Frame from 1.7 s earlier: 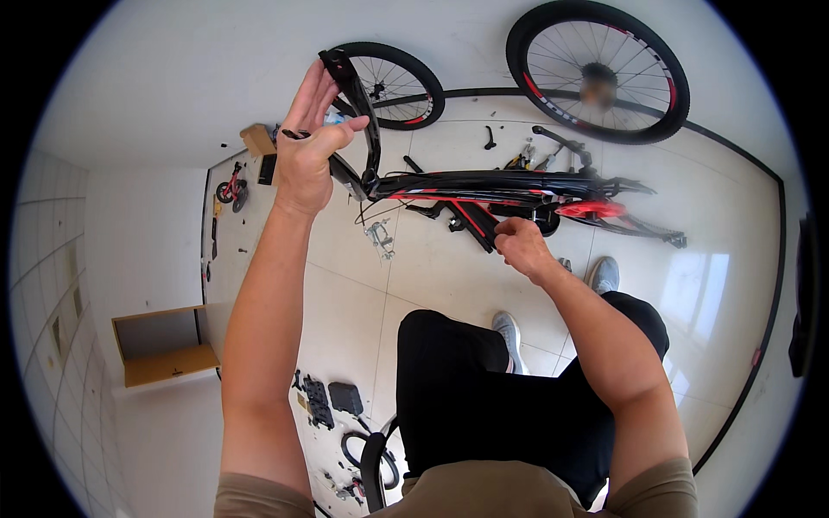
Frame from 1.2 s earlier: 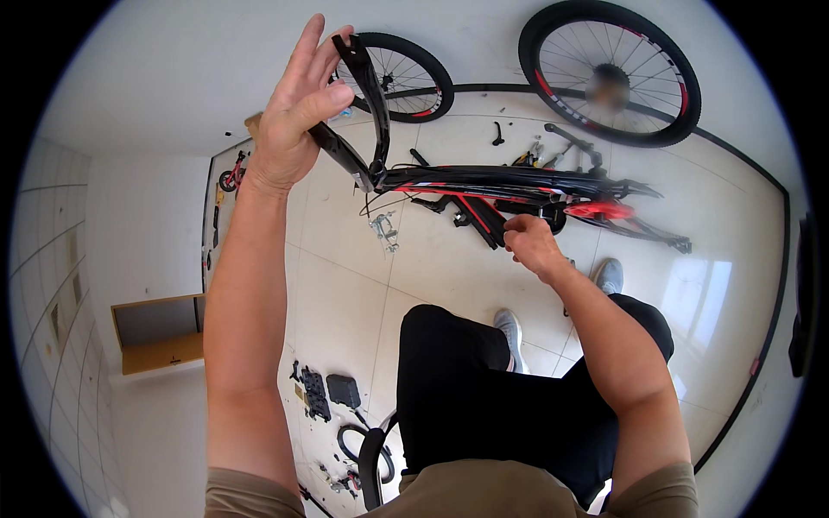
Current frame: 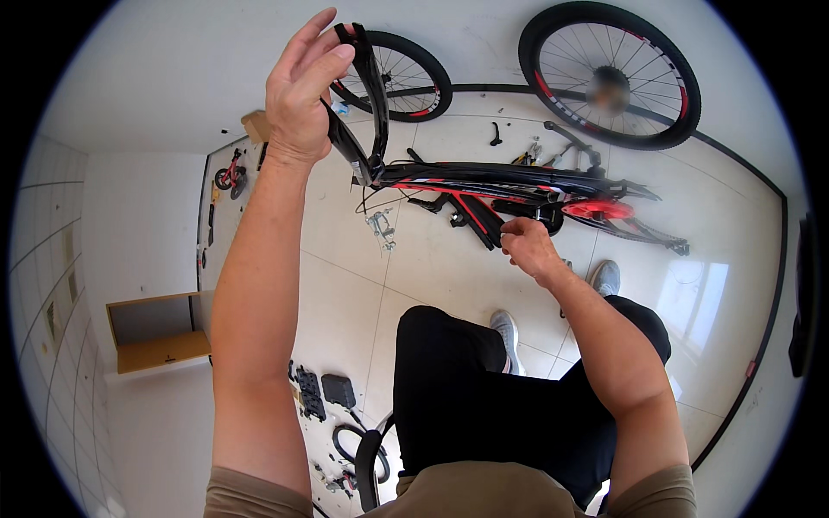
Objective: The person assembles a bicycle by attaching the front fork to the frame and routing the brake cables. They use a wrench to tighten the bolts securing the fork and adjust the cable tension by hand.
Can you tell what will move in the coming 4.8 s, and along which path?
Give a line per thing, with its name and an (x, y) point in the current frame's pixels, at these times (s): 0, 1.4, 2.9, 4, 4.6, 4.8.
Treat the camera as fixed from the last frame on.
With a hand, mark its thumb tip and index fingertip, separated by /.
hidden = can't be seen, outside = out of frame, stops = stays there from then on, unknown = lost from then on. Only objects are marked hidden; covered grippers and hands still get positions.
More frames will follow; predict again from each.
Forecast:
black and red bicycle frame with fork: (459, 175) (457, 175) (460, 177) (525, 179) (473, 177) (470, 176)
left hand: (342, 47)/(336, 16) (335, 51)/(337, 20) (339, 43)/(339, 18) (306, 56)/(314, 30) (324, 51)/(337, 19) (316, 46)/(331, 24)
right hand: (508, 239)/(503, 232) (507, 241)/(505, 230) (505, 242)/(503, 233) (486, 237)/(483, 230) (507, 252)/(505, 246) (503, 270)/(503, 260)

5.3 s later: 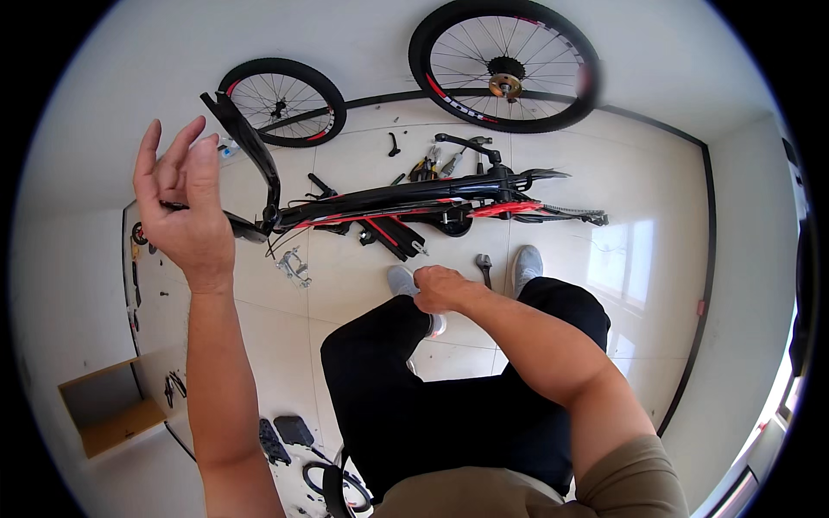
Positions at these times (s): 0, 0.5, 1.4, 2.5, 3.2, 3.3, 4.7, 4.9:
black and red bicycle frame with fork: (369, 202) (369, 199) (397, 199) (415, 198) (364, 205) stops
left hand: (191, 147)/(166, 126) (209, 164)/(140, 157) (246, 242)/(195, 234) (239, 215)/(232, 200) (254, 216)/(254, 208) stops
right hand: (428, 296)/(427, 288) (426, 295)/(425, 286) (419, 290)/(417, 282) (412, 293)/(408, 283) (423, 289)/(420, 280) (423, 289)/(420, 280) (423, 289)/(421, 280) (427, 298)/(428, 292)

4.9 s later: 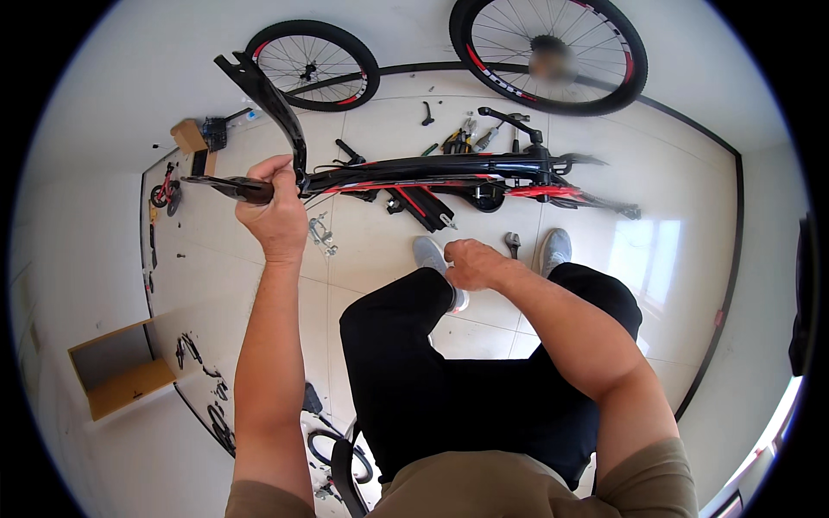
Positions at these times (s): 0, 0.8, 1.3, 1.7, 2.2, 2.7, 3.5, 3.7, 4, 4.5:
black and red bicycle frame with fork: (404, 170) (432, 157) (430, 159) (429, 159) (407, 153) (408, 149) (303, 167) (300, 174) (299, 180) (375, 147)
adjustable wrench: (513, 245) (512, 253) (513, 254) (512, 252) (463, 247) (439, 221) (469, 222) (475, 223) (477, 227) (444, 216)
left hand: (285, 167)/(286, 159) (313, 158)/(277, 158) (303, 158)/(263, 165) (305, 159)/(266, 167) (299, 157)/(274, 157) (310, 162)/(301, 163) (337, 146)/(324, 144) (334, 146)/(321, 139) (332, 152)/(315, 136) (316, 153)/(300, 146)
right hand: (456, 270)/(456, 265) (511, 273)/(514, 272) (513, 274)/(518, 272) (509, 266)/(515, 266) (457, 244)/(458, 255) (430, 227)/(438, 224) (450, 203)/(449, 204) (453, 194)/(451, 198) (455, 198)/(453, 200) (439, 221)/(443, 220)

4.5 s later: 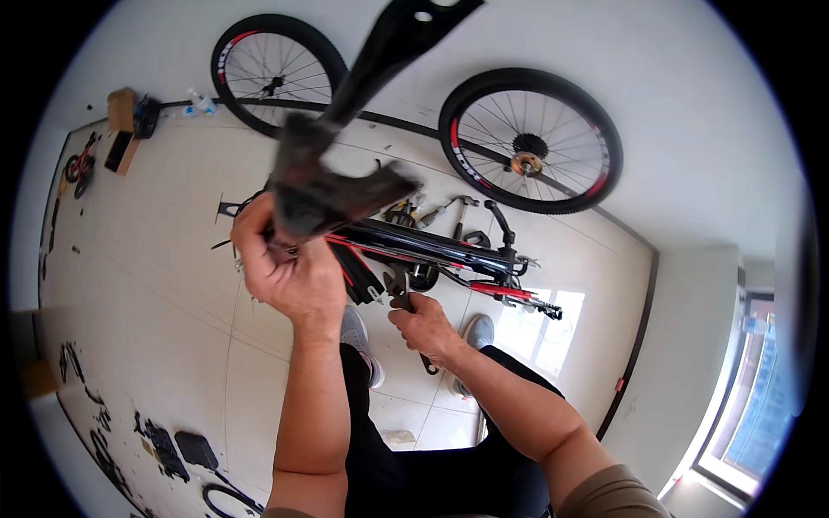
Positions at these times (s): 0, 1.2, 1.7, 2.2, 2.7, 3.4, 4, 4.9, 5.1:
black and red bicycle frame with fork: (389, 240) (467, 253) (471, 255) (470, 255) (470, 252) (463, 251) (461, 245) (441, 246) (446, 244)
adjustable wrench: (411, 315) (432, 267) (411, 276) (405, 280) (404, 282) (402, 284) (409, 291) (395, 317) (393, 318)
left hand: (303, 218)/(288, 202) (254, 262)/(184, 201) (222, 257)/(196, 196) (206, 262)/(196, 199) (212, 266)/(202, 199) (206, 271)/(177, 213) (225, 277)/(180, 220) (155, 290)/(175, 191) (163, 290)/(185, 194)
right hand: (395, 314)/(395, 310) (427, 266)/(419, 266) (408, 279)/(399, 279) (401, 280)/(395, 285) (401, 286)/(395, 287) (400, 288)/(394, 292) (405, 290)/(399, 297) (386, 315)/(383, 325) (389, 316)/(383, 323)

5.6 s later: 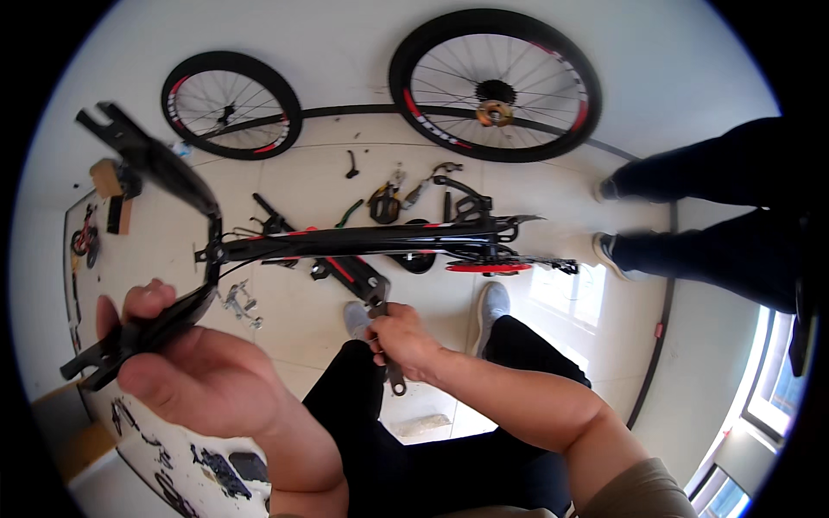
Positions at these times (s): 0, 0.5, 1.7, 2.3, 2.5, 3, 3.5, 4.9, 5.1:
black and red bicycle frame with fork: (356, 241) (250, 282) (241, 274) (304, 239) (307, 239) (347, 226) (397, 253) (369, 280) (362, 291)
adjustable wrench: (386, 343) (395, 317) (472, 337) (461, 324) (455, 326) (431, 308) (444, 334) stops
left hand: (128, 382)/(109, 298) (194, 257)/(127, 248) (276, 238)/(195, 234) (242, 243)/(204, 229) (242, 246)/(202, 234) (241, 231)/(204, 218) (236, 175)/(206, 153) (177, 150)/(179, 132) (167, 161)/(173, 144)
right hand: (374, 322)/(369, 326) (386, 321)/(381, 320) (466, 356)/(461, 354) (456, 347)/(460, 325) (451, 348)/(455, 324) (428, 345)/(431, 336) (542, 343)/(528, 325) (565, 345)/(553, 337) (577, 347)/(565, 342)

